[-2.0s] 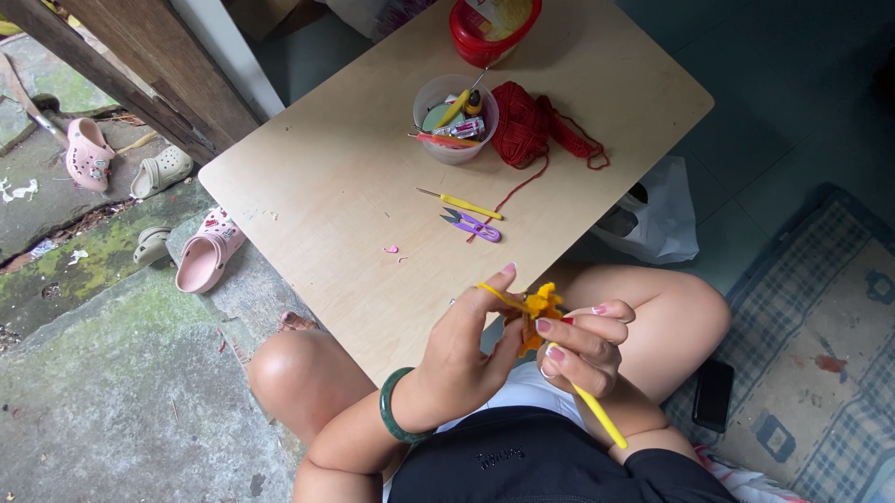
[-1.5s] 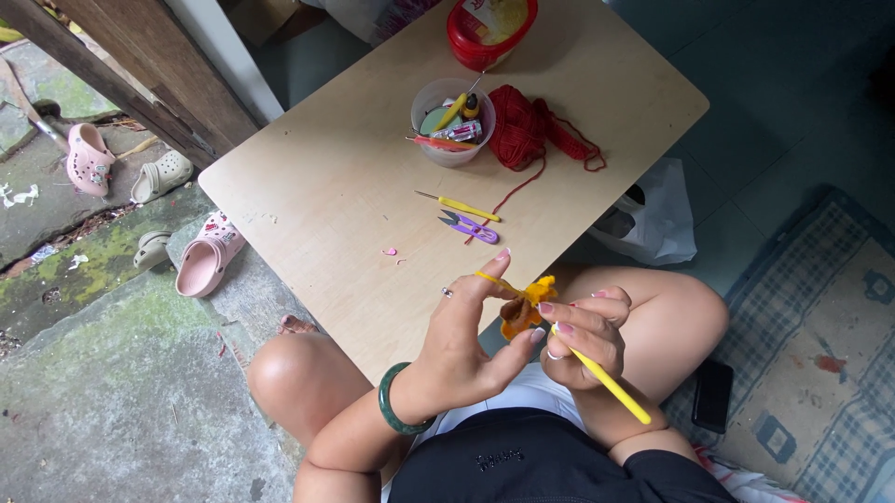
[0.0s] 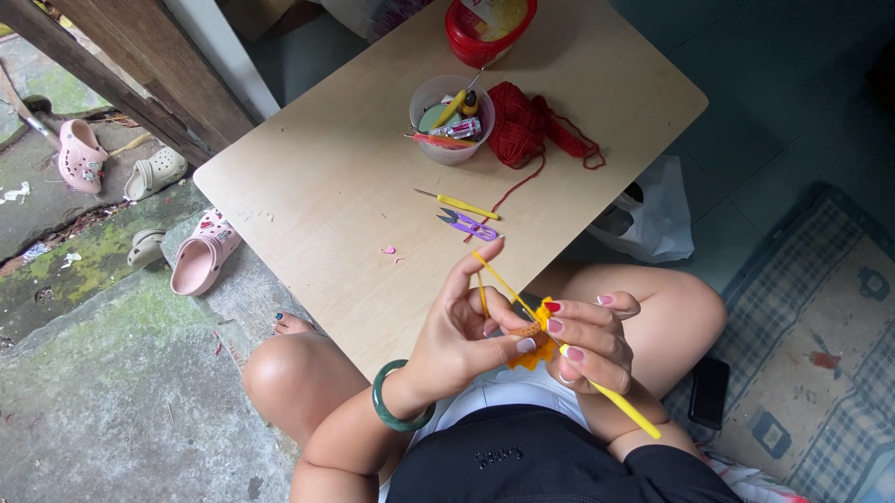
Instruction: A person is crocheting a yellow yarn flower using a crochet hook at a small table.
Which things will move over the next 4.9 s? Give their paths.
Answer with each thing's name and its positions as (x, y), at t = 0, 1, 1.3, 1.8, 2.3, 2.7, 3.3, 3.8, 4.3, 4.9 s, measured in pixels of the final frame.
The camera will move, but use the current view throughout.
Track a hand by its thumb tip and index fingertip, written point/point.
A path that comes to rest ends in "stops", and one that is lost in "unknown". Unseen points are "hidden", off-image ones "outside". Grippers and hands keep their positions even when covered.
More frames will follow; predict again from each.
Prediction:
yellow crochet hook: (598, 386) (604, 387) (607, 387) (605, 369) (626, 336) (612, 342) (615, 334) (621, 300) (598, 274) (579, 282)
yellow crocheted flower with brown center: (533, 340) (533, 346) (529, 339) (508, 305) (511, 304) (497, 300) (499, 301) (500, 305) (498, 298) (481, 280)
left hand: (541, 355)/(503, 245) (536, 363)/(511, 249) (534, 354)/(502, 242) (507, 312)/(500, 272) (517, 306)/(509, 249) (509, 306)/(495, 237) (509, 306)/(493, 237) (513, 312)/(501, 242) (523, 302)/(505, 236) (517, 294)/(484, 212)
right hand: (562, 375)/(569, 365) (569, 381)/(574, 365) (573, 383)/(574, 365) (564, 358)/(573, 343) (583, 325)/(581, 315) (562, 339)/(558, 325) (564, 327)/(568, 312) (591, 304)/(583, 297) (585, 279)/(576, 276) (560, 282)/(562, 274)

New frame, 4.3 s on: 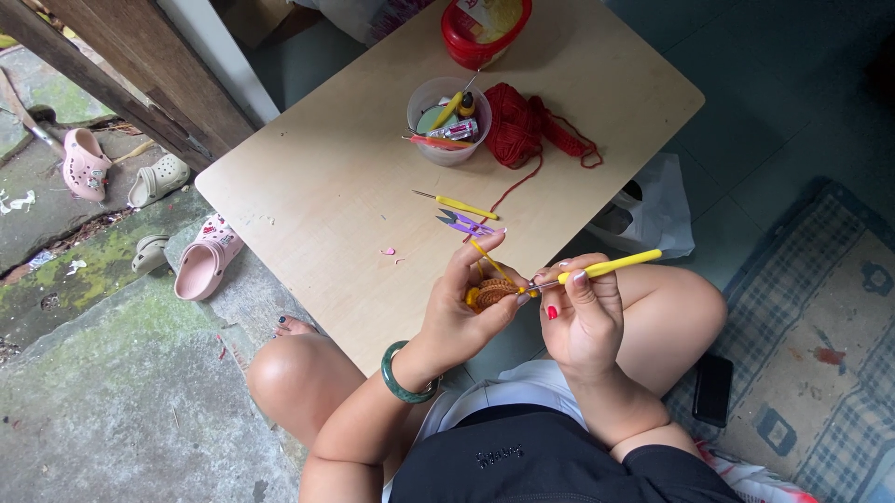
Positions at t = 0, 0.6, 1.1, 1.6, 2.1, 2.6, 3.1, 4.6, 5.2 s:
yellow crochet hook: (594, 270) (576, 278) (582, 273) (580, 279) (589, 290) (594, 309) (593, 292) (598, 295) (605, 313)
yellow crocheted flower with brown center: (495, 295) (478, 277) (484, 266) (487, 275) (489, 282) (490, 291) (493, 291) (496, 291) (500, 292)
left hand: (520, 299)/(501, 233) (514, 290)/(480, 210) (519, 279)/(486, 212) (520, 305)/(500, 220) (515, 321)/(512, 238) (508, 327)/(521, 253) (508, 330)/(520, 254) (514, 328)/(524, 253) (507, 331)/(530, 262)
right hand: (581, 275)/(573, 273) (557, 279)/(558, 270) (562, 271)/(563, 263) (569, 278)/(568, 273) (571, 293)/(570, 291) (562, 311)/(560, 316) (566, 296)/(561, 297) (568, 299)/(566, 299) (565, 318)/(565, 320)

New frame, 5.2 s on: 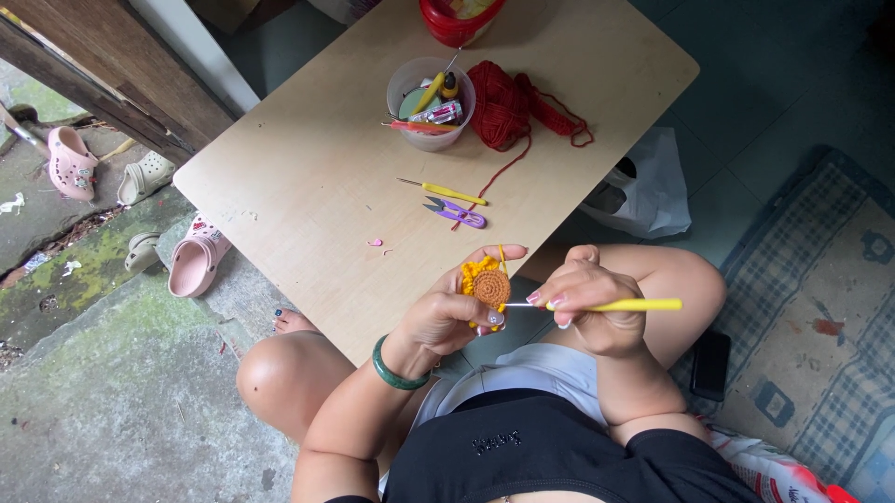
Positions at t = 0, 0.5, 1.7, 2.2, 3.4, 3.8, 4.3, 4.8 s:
yellow crochet hook: (593, 305) (573, 265) (549, 220) (396, 175) (312, 167) (361, 126) (525, 191) (577, 324)
yellow crocheted flower with brown center: (487, 285) (484, 276) (501, 275) (449, 237) (390, 198) (388, 211) (432, 248) (467, 298)
left hand: (494, 325)/(517, 252) (525, 307)/(511, 242) (487, 251)/(504, 253) (435, 223)/(432, 226) (372, 196)/(361, 204) (388, 199)/(371, 191) (449, 246)/(434, 178) (490, 297)/(464, 184)
right hand: (552, 311)/(552, 312) (558, 268)/(553, 270) (524, 228)/(516, 224) (475, 173)/(448, 167) (409, 203)/(400, 150) (419, 208)/(389, 125) (474, 225)/(475, 200) (517, 312)/(525, 311)

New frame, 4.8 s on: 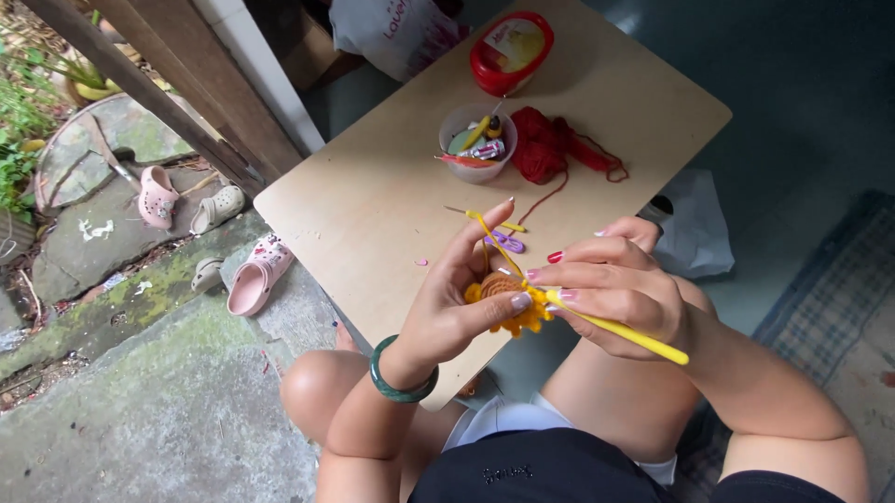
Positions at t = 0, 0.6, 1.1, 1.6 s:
yellow crochet hook: (604, 323) (565, 382) (586, 354) (602, 334)
yellow crocheted flower with brown center: (506, 300) (511, 340) (501, 339) (500, 330)
left hand: (526, 302)/(505, 206) (531, 352)/(491, 264) (510, 345)/(467, 250) (508, 326)/(469, 234)
right hand: (550, 313)/(558, 308) (537, 365)/(558, 382) (549, 355)/(560, 351) (571, 338)/(591, 331)

